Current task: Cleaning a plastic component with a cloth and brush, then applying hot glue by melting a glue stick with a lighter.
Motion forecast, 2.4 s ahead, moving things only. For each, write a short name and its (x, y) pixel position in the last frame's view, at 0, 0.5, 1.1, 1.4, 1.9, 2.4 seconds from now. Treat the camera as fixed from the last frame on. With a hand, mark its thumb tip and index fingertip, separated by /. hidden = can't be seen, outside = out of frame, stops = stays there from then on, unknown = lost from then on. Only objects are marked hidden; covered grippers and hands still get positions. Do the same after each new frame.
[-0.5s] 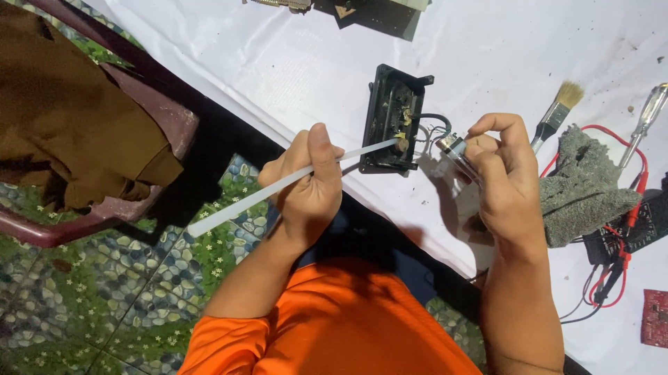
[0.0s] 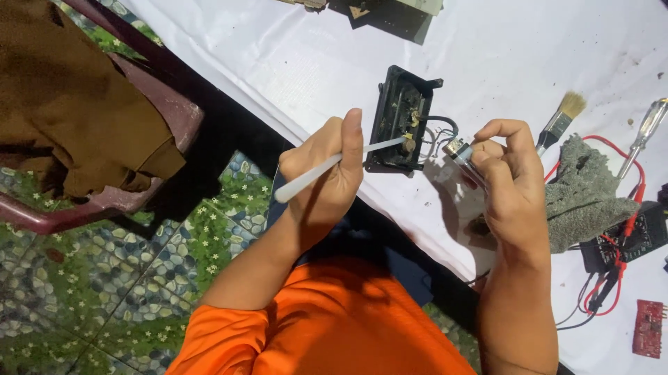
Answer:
translucent white glue stick: (334, 160) (348, 165) (366, 162) (381, 163) (396, 152) (382, 119)
left hand: (354, 123)/(360, 136) (367, 122)/(356, 159) (387, 119)/(362, 161) (403, 116)/(369, 162) (413, 111)/(380, 151) (433, 103)/(397, 139)
right hand: (482, 151)/(479, 140) (484, 153)/(481, 143) (484, 155)/(480, 145) (487, 154)/(485, 144) (475, 157)/(469, 145) (468, 156)/(454, 148)

